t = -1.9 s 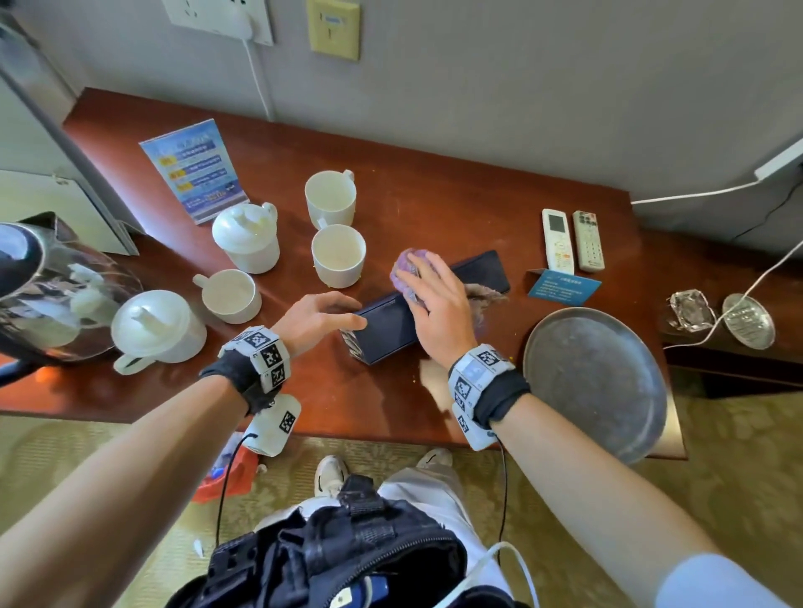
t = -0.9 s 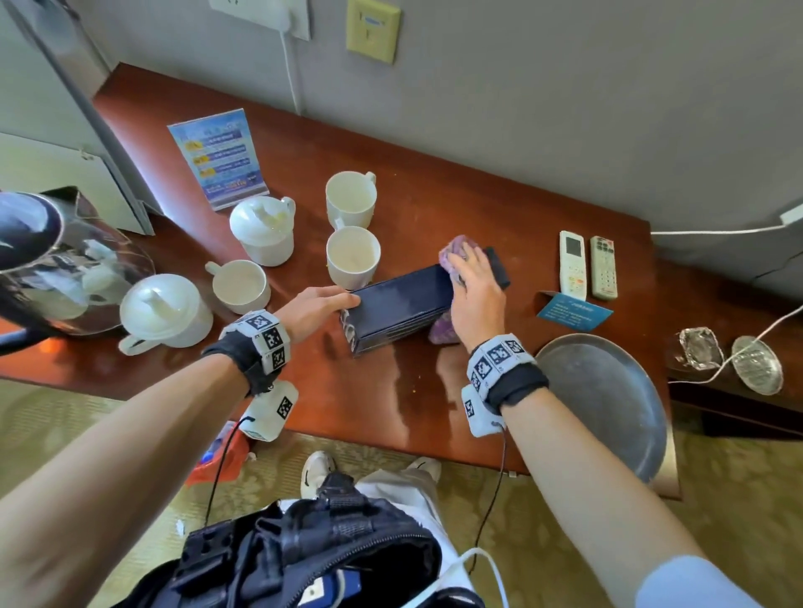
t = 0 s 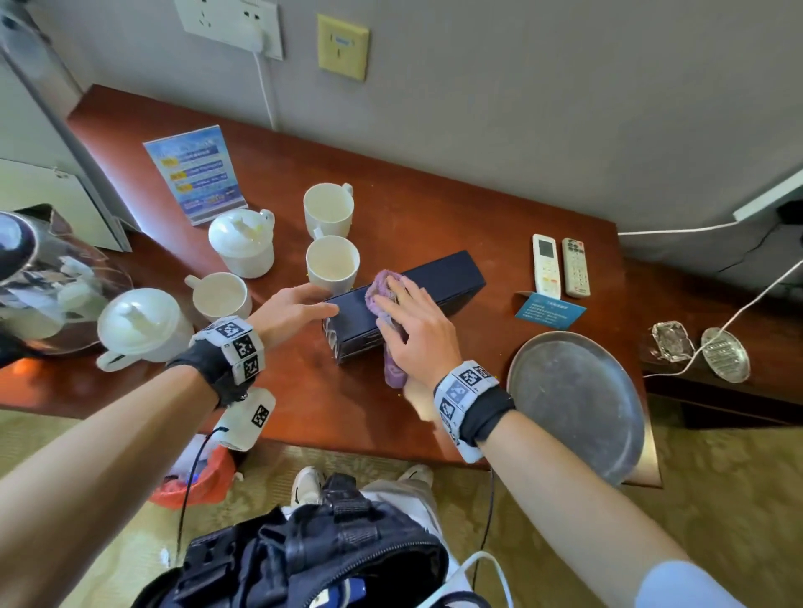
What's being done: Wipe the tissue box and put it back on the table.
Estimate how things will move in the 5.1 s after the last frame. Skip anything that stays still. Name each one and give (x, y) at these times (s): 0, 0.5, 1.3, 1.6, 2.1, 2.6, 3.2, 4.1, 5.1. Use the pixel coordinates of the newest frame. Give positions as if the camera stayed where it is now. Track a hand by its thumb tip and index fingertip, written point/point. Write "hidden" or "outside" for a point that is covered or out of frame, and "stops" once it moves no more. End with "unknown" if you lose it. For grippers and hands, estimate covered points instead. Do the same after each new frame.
dark navy tissue box: (404, 305) (406, 308) (404, 302) (400, 305) (401, 306) (393, 347) (389, 345) (399, 339) (398, 338)
purple cleaning cloth: (389, 316) (342, 320) (348, 323) (406, 322) (414, 321) (448, 345) (392, 333) (427, 337) (393, 327)
left hand: (339, 314)/(339, 295) (351, 350)/(338, 302) (343, 350)/(335, 306) (346, 349)/(337, 306) (350, 351)/(336, 303) (337, 347)/(333, 329) (315, 345)/(319, 341) (328, 333)/(335, 330) (328, 340)/(330, 329)
right hand: (383, 317)/(375, 299) (361, 336)/(334, 317) (368, 331)/(337, 308) (406, 292)/(391, 281) (432, 298)/(410, 273) (455, 293)/(449, 271) (387, 340)/(366, 318) (433, 317)/(408, 290) (413, 340)/(388, 310)

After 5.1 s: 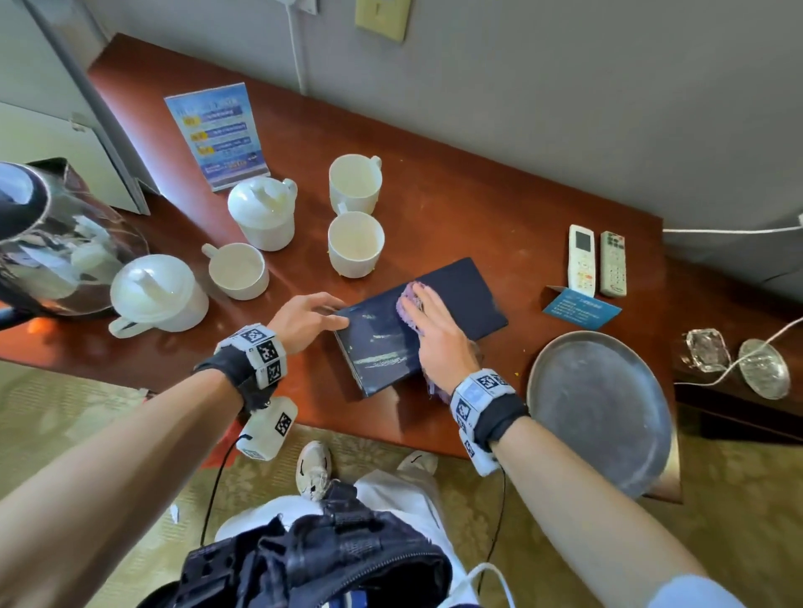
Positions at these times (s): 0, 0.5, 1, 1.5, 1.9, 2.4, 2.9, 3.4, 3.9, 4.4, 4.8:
purple cleaning cloth: (414, 313) (475, 352) (411, 311) (417, 327) (382, 332) (369, 332) (416, 346) (363, 333) (362, 333) (409, 358) (402, 361)
left hand: (346, 321)/(349, 311) (352, 320)/(360, 312) (344, 318)/(359, 305) (343, 320)/(359, 307) (342, 319)/(358, 305) (341, 319)/(358, 306) (342, 319)/(358, 306) (341, 319)/(349, 310) (334, 372)/(347, 310) (354, 373)/(337, 300) (370, 365)/(343, 295)
right hand: (435, 328)/(411, 295) (499, 333)/(491, 294) (426, 317)/(409, 286) (432, 327)/(409, 301) (404, 350)/(376, 331) (390, 348)/(361, 324) (403, 332)/(412, 290) (366, 350)/(356, 310) (374, 343)/(351, 304) (429, 337)/(406, 294) (433, 382)/(404, 335)

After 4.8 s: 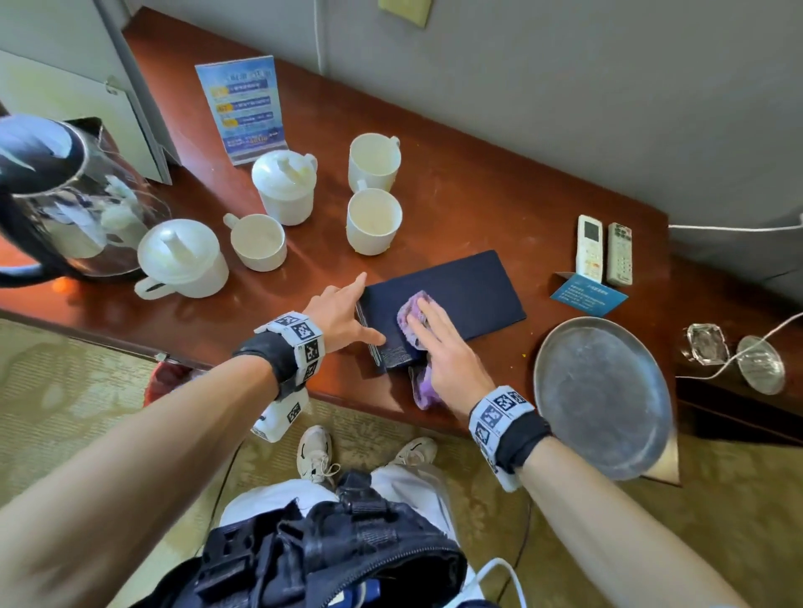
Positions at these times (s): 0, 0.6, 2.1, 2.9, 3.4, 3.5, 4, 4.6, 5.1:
dark navy tissue box: (439, 308) (442, 309) (438, 275) (446, 271) stops
purple cleaning cloth: (415, 336) (494, 340) (492, 275) (459, 238) (476, 231) (423, 244) (409, 250) (448, 264) (378, 273)
left hand: (385, 338)/(360, 271) (395, 374)/(389, 285) (376, 258)/(386, 253) (378, 259)/(391, 254) (377, 262)/(390, 254) (377, 266)/(389, 255) (371, 282)/(378, 260) (390, 304)/(382, 260) (389, 306)/(384, 260)
right hand: (445, 357)/(418, 310) (519, 317)/(510, 272) (518, 266)/(503, 231) (469, 275)/(448, 232) (488, 273)/(465, 224) (444, 282)/(414, 244) (436, 271)/(405, 239) (457, 257)/(443, 227) (399, 283)/(372, 267)

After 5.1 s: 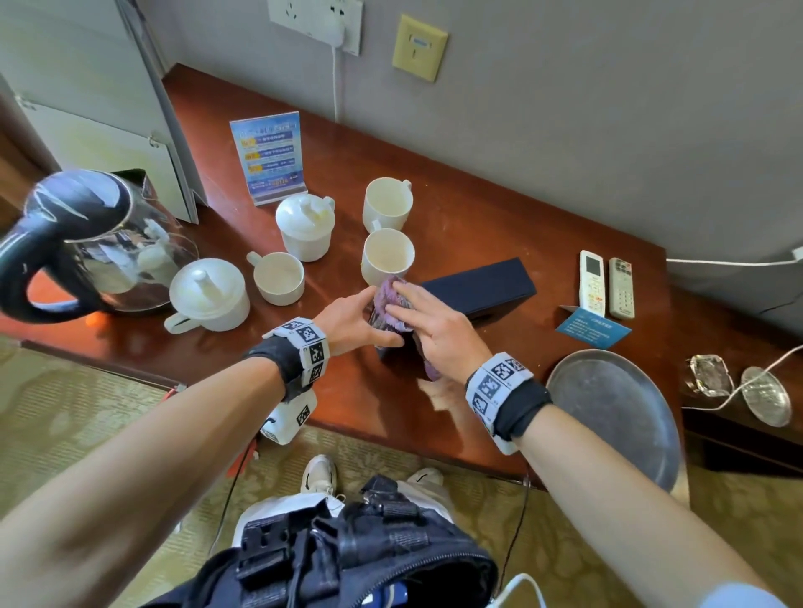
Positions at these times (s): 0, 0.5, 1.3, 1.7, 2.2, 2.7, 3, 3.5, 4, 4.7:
dark navy tissue box: (453, 305) (451, 308) (452, 305) (448, 307) (450, 306) (459, 316) (462, 316) (451, 313) (449, 296) (487, 305)
purple cleaning cloth: (394, 310) (475, 297) (437, 315) (486, 304) (481, 314) (497, 272) (445, 282) (436, 291) (503, 292) (545, 305)
left hand: (405, 342)/(398, 296) (404, 343)/(397, 299) (404, 342)/(393, 300) (404, 341)/(394, 301) (406, 341)/(395, 299) (427, 321)/(411, 298) (423, 315)/(407, 311) (403, 303)/(398, 321) (466, 251)/(425, 255) (537, 294)/(517, 236)
right hand: (414, 319)/(388, 304) (485, 301)/(466, 268) (453, 288)/(437, 269) (507, 293)/(495, 261) (514, 305)/(493, 273) (516, 299)/(499, 263) (468, 318)/(449, 277) (456, 314)/(437, 278) (529, 276)/(517, 241) (576, 276)/(580, 244)

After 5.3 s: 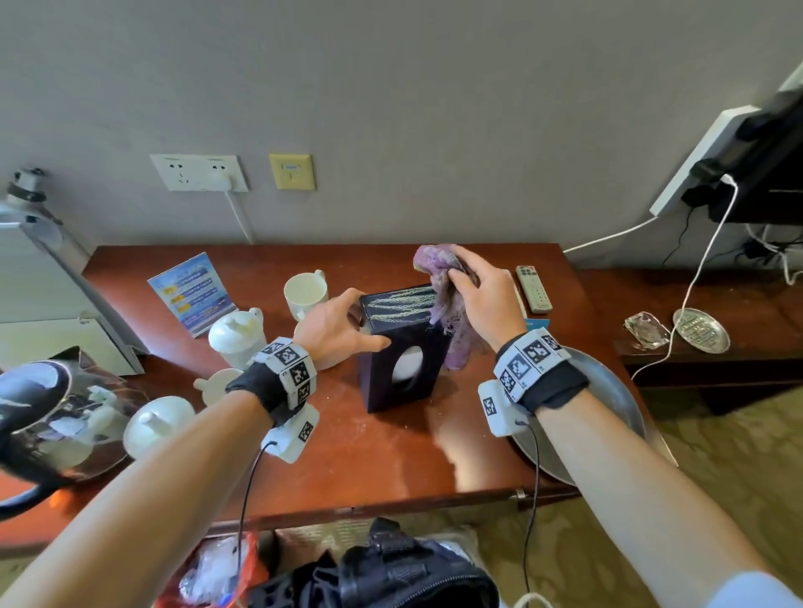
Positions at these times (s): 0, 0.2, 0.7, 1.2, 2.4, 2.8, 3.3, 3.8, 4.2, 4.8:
dark navy tissue box: (401, 347) (400, 347) (389, 352) stops
purple cleaning cloth: (447, 298) (406, 285) (405, 292) (413, 296) (418, 322) (403, 308) (409, 309) (407, 312) (409, 313) (411, 318)
right hand: (454, 270)/(450, 246) (419, 289)/(405, 278) (379, 317)/(370, 295) (398, 321)/(387, 300) (417, 305)/(404, 288) (382, 330)/(362, 299) (392, 323)/(370, 297) (391, 334)/(362, 305) (420, 328)/(391, 296) (384, 326)/(354, 299)

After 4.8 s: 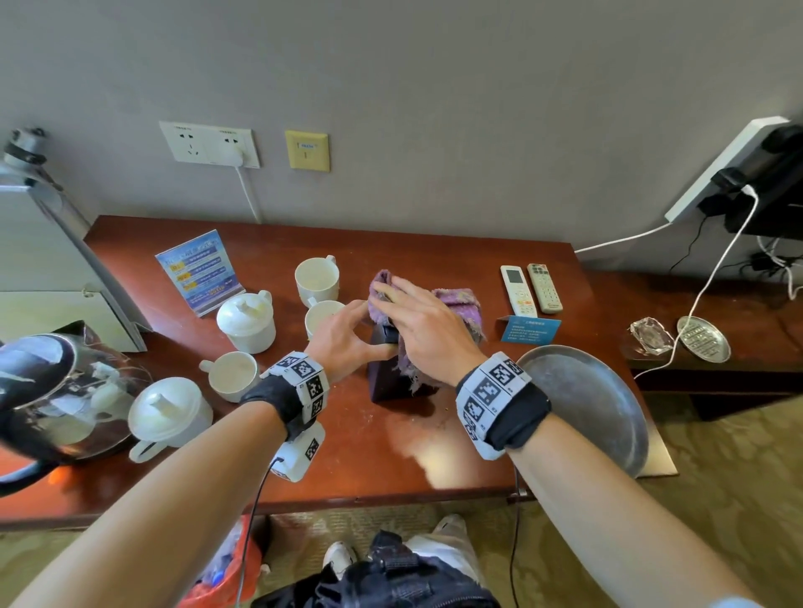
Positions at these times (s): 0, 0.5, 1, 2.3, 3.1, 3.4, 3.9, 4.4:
dark navy tissue box: (405, 347) (405, 346) (409, 344) (409, 346) (409, 401) (415, 396) (407, 399) (404, 398)
purple cleaning cloth: (433, 313) (431, 326) (440, 323) (440, 328) (475, 377) (469, 373) (420, 329) (416, 324)
left hand: (398, 349)/(390, 317) (404, 350)/(396, 308) (401, 348)/(395, 303) (397, 358)/(389, 302) (409, 340)/(391, 326) (414, 347)/(400, 329) (404, 360)/(395, 337) (405, 358)/(394, 337)
right hand: (405, 320)/(375, 291) (444, 316)/(409, 295) (463, 316)/(430, 292) (452, 315)/(431, 292) (499, 337)/(484, 325) (481, 339)/(468, 328) (429, 342)/(412, 330) (425, 334)/(409, 321)

